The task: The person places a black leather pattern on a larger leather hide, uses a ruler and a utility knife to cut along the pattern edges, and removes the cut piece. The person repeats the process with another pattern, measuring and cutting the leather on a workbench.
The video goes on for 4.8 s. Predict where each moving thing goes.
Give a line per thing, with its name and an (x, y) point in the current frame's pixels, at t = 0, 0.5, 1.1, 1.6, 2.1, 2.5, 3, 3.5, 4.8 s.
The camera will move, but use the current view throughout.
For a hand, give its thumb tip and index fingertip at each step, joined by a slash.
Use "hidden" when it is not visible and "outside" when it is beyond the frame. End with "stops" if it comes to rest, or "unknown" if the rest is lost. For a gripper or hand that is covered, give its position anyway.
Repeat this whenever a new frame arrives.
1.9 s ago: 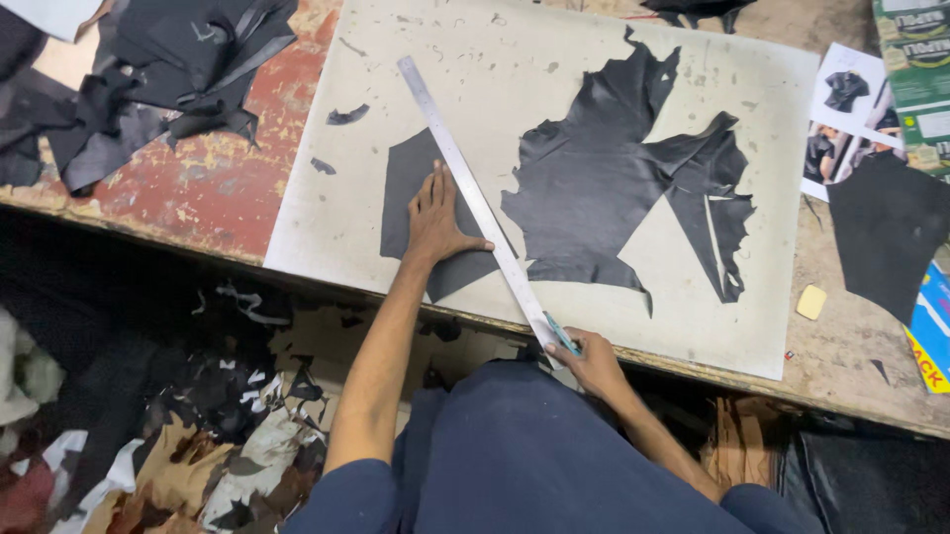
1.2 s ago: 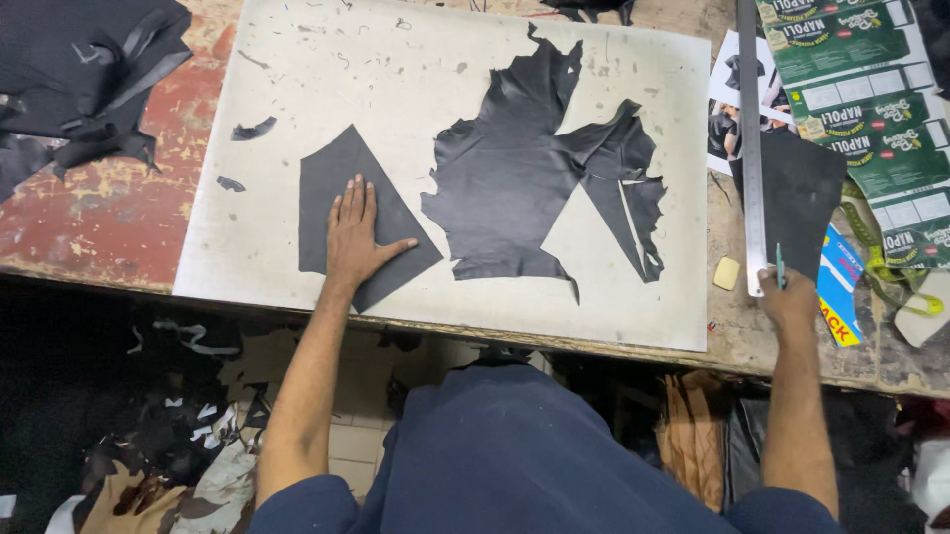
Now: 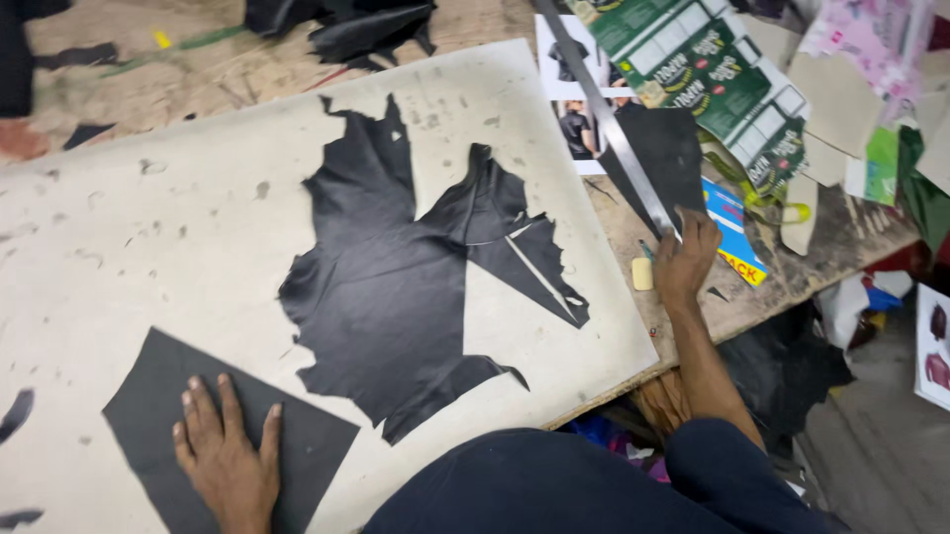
cut black leather panel: (226, 430) (233, 417) (235, 364) (193, 304) (91, 191) (51, 186) stops
cut black leather panel: (656, 160) (666, 158) (486, 81) (473, 102) (484, 103) (468, 96) (304, 325) (270, 431) (218, 420)
left hand: (277, 408)/(223, 377) (184, 396)/(108, 400) (173, 325)/(162, 324) (115, 247)/(84, 222) (224, 209)/(186, 170) (280, 292)/(262, 265) (236, 351)/(188, 334) (229, 520)/outside (443, 394)/(382, 372)
right hand: (669, 231)/(683, 209) (691, 158)/(707, 154) (528, 59)/(521, 37) (516, 119)/(521, 71) (558, 146)/(553, 124) (509, 125)/(513, 99) (382, 422)/(366, 416) (387, 426)/(364, 422) (724, 145)/(740, 135)

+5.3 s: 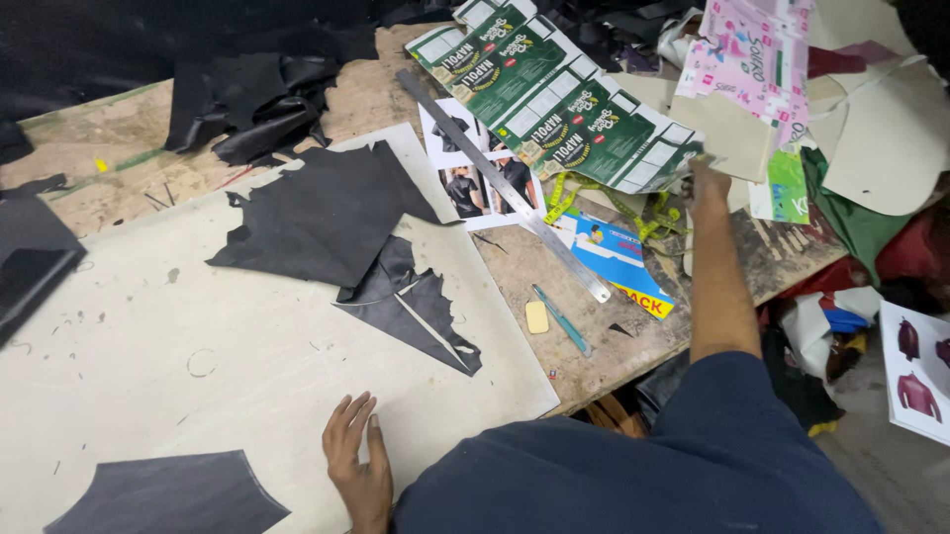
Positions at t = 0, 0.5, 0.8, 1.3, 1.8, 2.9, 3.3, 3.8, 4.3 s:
cardboard pattern with green printed side: (552, 101) (614, 150) (384, 222) (272, 385) outside outside outside stops
left hand: (373, 421)/(372, 400) (478, 254)/(362, 176) (334, 288)/(355, 285) (116, 489)/(133, 456) outside (198, 524)/(202, 493) (275, 522)/(240, 466) (281, 521)/(247, 463) (285, 521)/(258, 464)
right hand: (683, 145)/(683, 150) (625, 169)/(657, 118) unknown

